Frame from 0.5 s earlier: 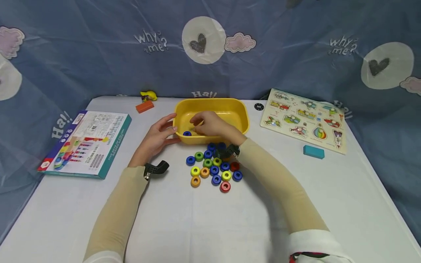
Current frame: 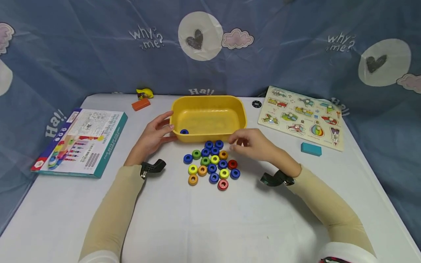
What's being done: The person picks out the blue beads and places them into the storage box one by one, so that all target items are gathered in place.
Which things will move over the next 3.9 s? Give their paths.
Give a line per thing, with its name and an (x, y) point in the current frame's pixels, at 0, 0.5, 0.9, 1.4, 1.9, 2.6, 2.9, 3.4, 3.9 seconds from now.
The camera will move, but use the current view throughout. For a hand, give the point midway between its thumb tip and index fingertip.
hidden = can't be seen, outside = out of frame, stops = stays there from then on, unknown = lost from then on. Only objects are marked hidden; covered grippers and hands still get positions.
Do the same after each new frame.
blue bead: (235, 174) (234, 174) (237, 167) (202, 120) (184, 126) stops
blue bead: (188, 159) (188, 159) (188, 159) (188, 159) (188, 159) (188, 159) (188, 159) (188, 159) (179, 146)
right hand: (225, 146) (231, 175) (230, 167) (196, 121) (178, 124) (180, 134) (181, 157) (181, 160) (174, 148)

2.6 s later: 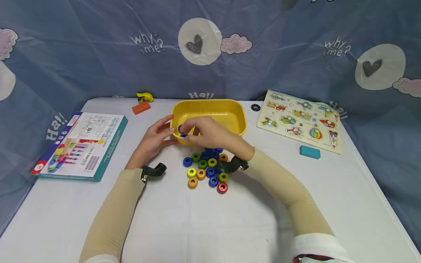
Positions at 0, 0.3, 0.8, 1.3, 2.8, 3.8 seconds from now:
blue bead: (187, 161) (187, 161) (187, 162) (179, 149) (189, 125) (189, 125)
right hand: (179, 137) (181, 160) (180, 163) (174, 150) (188, 122) (214, 170)

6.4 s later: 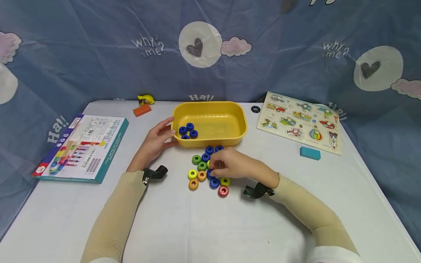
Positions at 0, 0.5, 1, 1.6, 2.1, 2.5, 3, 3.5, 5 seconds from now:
blue bead: (210, 174) (210, 173) (211, 171) (207, 124) (198, 128) (198, 130) stops
blue bead: (214, 183) (214, 183) (214, 183) (214, 183) (214, 183) (214, 183) (214, 183) (214, 183) (209, 129)
right hand: (208, 173) (207, 176) (207, 171) (203, 125) (194, 128) (193, 129) (209, 130) (208, 169) (203, 129)

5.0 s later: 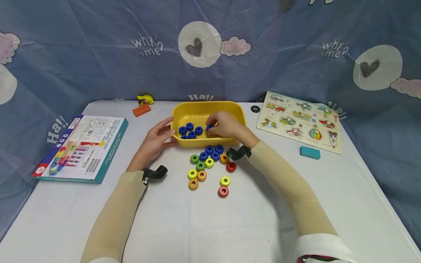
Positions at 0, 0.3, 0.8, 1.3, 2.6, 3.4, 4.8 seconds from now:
blue bead: (209, 129) (202, 126) stops
blue bead: (219, 149) (219, 149) (219, 149) (219, 149) (221, 150) (216, 123) (193, 128)
right hand: (202, 129) (198, 125) (197, 126) (213, 136) (219, 155) (210, 125) (195, 125)

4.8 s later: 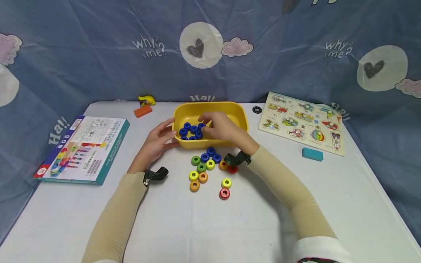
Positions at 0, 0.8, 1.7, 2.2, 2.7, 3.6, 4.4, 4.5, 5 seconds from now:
blue bead: (217, 158) (217, 157) (213, 136) (208, 132) stops
right hand: (196, 127) (211, 161) (209, 138) (203, 131) (202, 133) (209, 149) (209, 158) (209, 158) (209, 154)

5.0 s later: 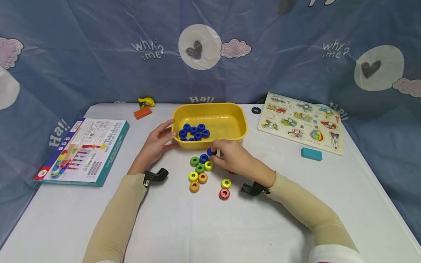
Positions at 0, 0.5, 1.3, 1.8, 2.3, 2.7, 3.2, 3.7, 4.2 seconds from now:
blue bead: (211, 152) (212, 125) (210, 129) stops
blue bead: (204, 159) (204, 159) (204, 159) (204, 159) (204, 159) (205, 159) (206, 145) (216, 128) (214, 134)
right hand: (208, 154) (206, 125) (204, 129) (198, 147) (201, 158) (200, 160) (201, 147) (210, 129) (212, 132)

